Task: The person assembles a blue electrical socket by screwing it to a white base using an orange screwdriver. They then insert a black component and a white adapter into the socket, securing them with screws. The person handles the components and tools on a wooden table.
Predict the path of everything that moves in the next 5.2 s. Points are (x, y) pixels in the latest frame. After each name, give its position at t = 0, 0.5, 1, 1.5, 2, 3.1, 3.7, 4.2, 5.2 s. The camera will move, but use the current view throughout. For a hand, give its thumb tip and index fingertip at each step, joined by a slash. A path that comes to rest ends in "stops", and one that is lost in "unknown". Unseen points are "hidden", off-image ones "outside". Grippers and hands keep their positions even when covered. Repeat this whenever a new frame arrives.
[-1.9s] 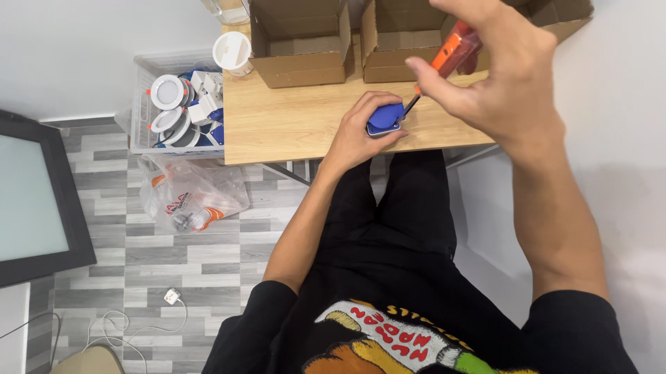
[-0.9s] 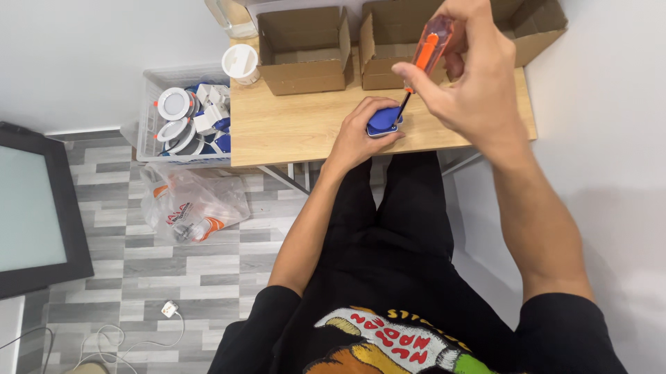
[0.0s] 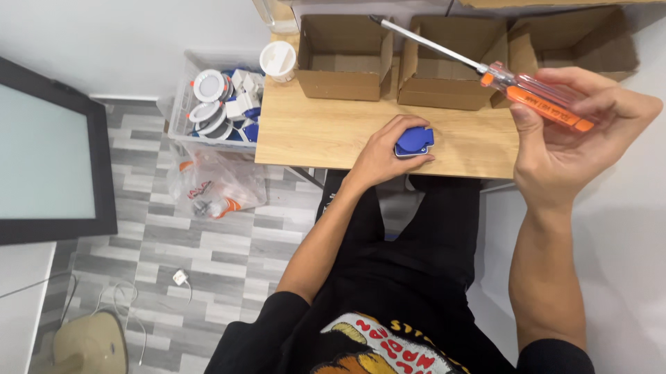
orange-handled screwdriver: (497, 77) (446, 51) (414, 69) (433, 66) (491, 155) (473, 209) (463, 211) (411, 198) (397, 105)
small metal screw: hidden (349, 77) (349, 77) (357, 61) (377, 138) (373, 197) (372, 208) hidden hidden
left hand: (433, 160)/(427, 126) (431, 160)/(426, 126) (428, 150)/(428, 123) (433, 159)/(425, 116) (384, 144)/(368, 116) (378, 186)/(371, 182) (375, 204)/(368, 200) (409, 207)/(413, 179) (411, 121)/(407, 72)
right hand: (521, 96)/(585, 104) (477, 63)/(506, 48) (439, 79)/(458, 65) (463, 75)/(489, 60) (534, 165)/(569, 155) (512, 218)/(539, 210) (495, 220)/(516, 210) (400, 210)/(416, 178) (402, 161)/(410, 127)

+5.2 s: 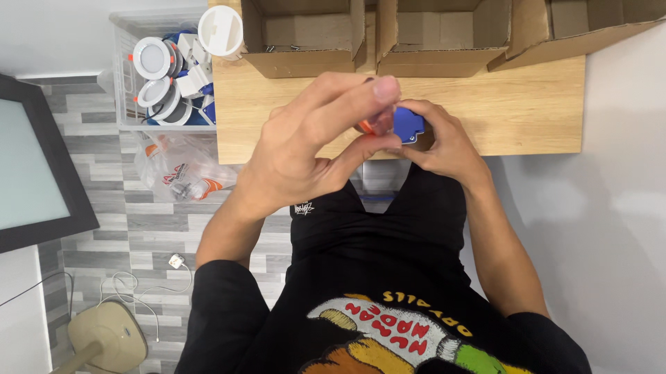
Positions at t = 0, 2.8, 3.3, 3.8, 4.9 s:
orange-handled screwdriver: (377, 122) hidden hidden hidden (391, 122)
left hand: (395, 133)/(386, 86) (414, 143)/(454, 96) (368, 96)/(421, 95) (451, 139)/(461, 48) (447, 72)/(394, 45)
right hand: (388, 149)/(394, 108) (394, 140)/(397, 102) (388, 143)/(401, 110) (387, 143)/(393, 126) (384, 148)/(391, 97)

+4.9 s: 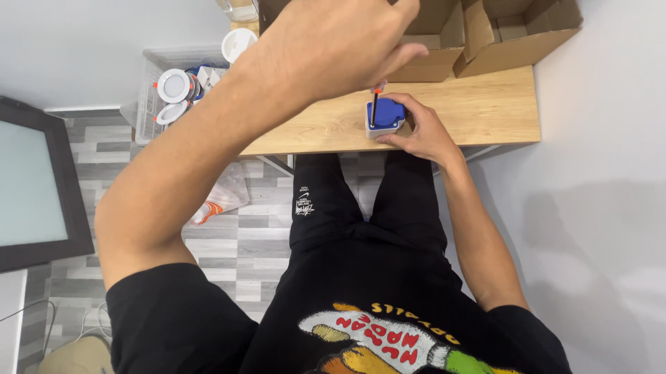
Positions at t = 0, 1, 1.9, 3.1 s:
orange-handled screwdriver: (378, 89) (373, 107) (376, 98) (364, 65)
blue socket with white base: (385, 116) (384, 115) (385, 114) (397, 124)
left hand: (416, 48)/(378, 29) (420, 75)/(389, 42) (409, 73)/(388, 43) (348, 50)/(391, 77)

